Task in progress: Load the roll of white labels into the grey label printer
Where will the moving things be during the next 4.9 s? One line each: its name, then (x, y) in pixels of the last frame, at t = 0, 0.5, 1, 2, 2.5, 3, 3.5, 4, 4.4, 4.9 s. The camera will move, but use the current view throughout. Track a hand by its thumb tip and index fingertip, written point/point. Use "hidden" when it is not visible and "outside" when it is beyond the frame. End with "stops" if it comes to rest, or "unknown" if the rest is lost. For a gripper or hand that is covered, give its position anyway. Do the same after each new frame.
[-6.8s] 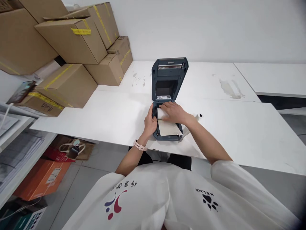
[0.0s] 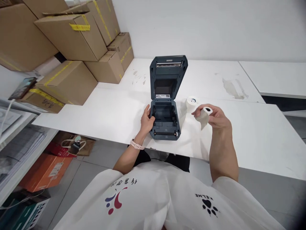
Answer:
grey label printer: (165, 100) (166, 101) (166, 99) (165, 100) (166, 100) (166, 101) (164, 117) stops
small narrow white label roll: (207, 112) (161, 112) (162, 116) (162, 116) (162, 116) (162, 116) hidden hidden hidden hidden
right hand: (200, 117)/(192, 109) (161, 115)/(157, 111) (163, 130)/(158, 126) (151, 143)/(153, 128) (153, 144)/(154, 130) (196, 63)/(193, 55) (178, 118)/(172, 109) (170, 125)/(178, 114) (170, 125)/(177, 114) (168, 123)/(179, 111)

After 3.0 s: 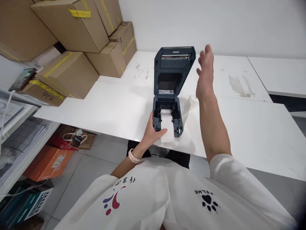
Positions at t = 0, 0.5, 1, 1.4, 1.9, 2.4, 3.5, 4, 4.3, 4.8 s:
grey label printer: (169, 96) (168, 113) (168, 113) (167, 114) (167, 114) (168, 114) (169, 95) stops
small narrow white label roll: (166, 112) hidden hidden hidden hidden hidden (166, 109) (167, 114) (213, 117) (201, 113)
left hand: (167, 127)/(152, 111) (147, 116)/(144, 109) (163, 122)/(156, 111) (154, 131)/(151, 132) (164, 139)/(162, 147) (148, 122)/(151, 114) (160, 112)/(154, 99) (157, 112)/(152, 98) stops
right hand: (205, 56)/(202, 47) (182, 115)/(176, 106) (173, 122)/(181, 111) (173, 122)/(180, 111) (170, 120)/(182, 108) (178, 118)/(183, 107) (167, 105)/(163, 106) (170, 117)/(162, 112) (209, 121)/(206, 115) (203, 113)/(204, 102)

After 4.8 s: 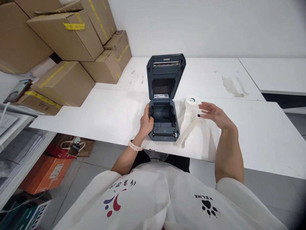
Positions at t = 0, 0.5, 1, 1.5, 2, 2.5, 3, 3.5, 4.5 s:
grey label printer: (164, 101) (164, 101) (163, 101) (164, 100) (164, 101) (164, 100) (164, 100) (164, 100) (164, 118)
large wide white label roll: (191, 103) (188, 97) (161, 112) stops
left hand: (153, 116)/(148, 103) (154, 117)/(148, 103) (152, 118)/(148, 103) (152, 118)/(149, 104) (151, 117)/(151, 105) (152, 116)/(151, 105) (152, 116)/(151, 106) (159, 131)/(151, 117) (156, 125)/(150, 116)
right hand: (198, 115)/(199, 104) (184, 103)/(180, 91) (159, 119)/(156, 110) (158, 139)/(153, 131) (158, 141)/(153, 132) (155, 142)/(152, 132) (155, 142)/(152, 131) (179, 107)/(177, 97) (172, 125)/(177, 115)

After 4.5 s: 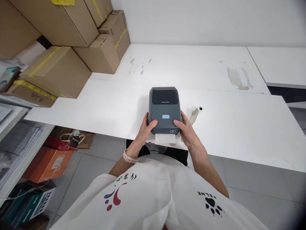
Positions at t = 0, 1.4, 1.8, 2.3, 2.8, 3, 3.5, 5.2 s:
grey label printer: (165, 111) (165, 111) (165, 111) (164, 111) (166, 95) (165, 92) (166, 93) hidden
large wide white label roll: (163, 106) (163, 106) (163, 106) (163, 106) (163, 106) (163, 106) (162, 106) (193, 93)
left hand: (156, 118)/(150, 109) (148, 130)/(151, 137) (148, 123)/(148, 113) (147, 124)/(148, 112) (151, 103)/(146, 93) (154, 110)/(150, 100) (153, 112)/(155, 101) unknown
right hand: (173, 119)/(178, 108) (166, 115)/(180, 100) (182, 117)/(181, 107) (179, 118)/(179, 105) (189, 67)/(200, 39) (182, 54)/(197, 26) (160, 112)/(156, 100) (197, 117)/(194, 109)

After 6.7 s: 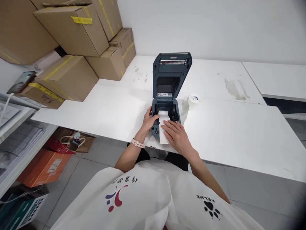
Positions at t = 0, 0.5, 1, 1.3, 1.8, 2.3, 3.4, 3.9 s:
grey label printer: (167, 99) (168, 99) (168, 98) (169, 99) (168, 99) (168, 107) (167, 116) (167, 116)
left hand: (159, 114)/(155, 105) (159, 115)/(155, 106) (160, 114)/(155, 105) (160, 114)/(155, 105) (161, 114)/(155, 105) (148, 110)/(145, 107) (163, 122)/(155, 111) (163, 122)/(156, 111)
right hand: (165, 132)/(160, 126) (163, 132)/(160, 125) (160, 144)/(162, 132) (161, 142)/(163, 132) (186, 93)/(195, 74) (205, 84)/(185, 79) (177, 126)/(179, 117) (175, 126)/(177, 116)

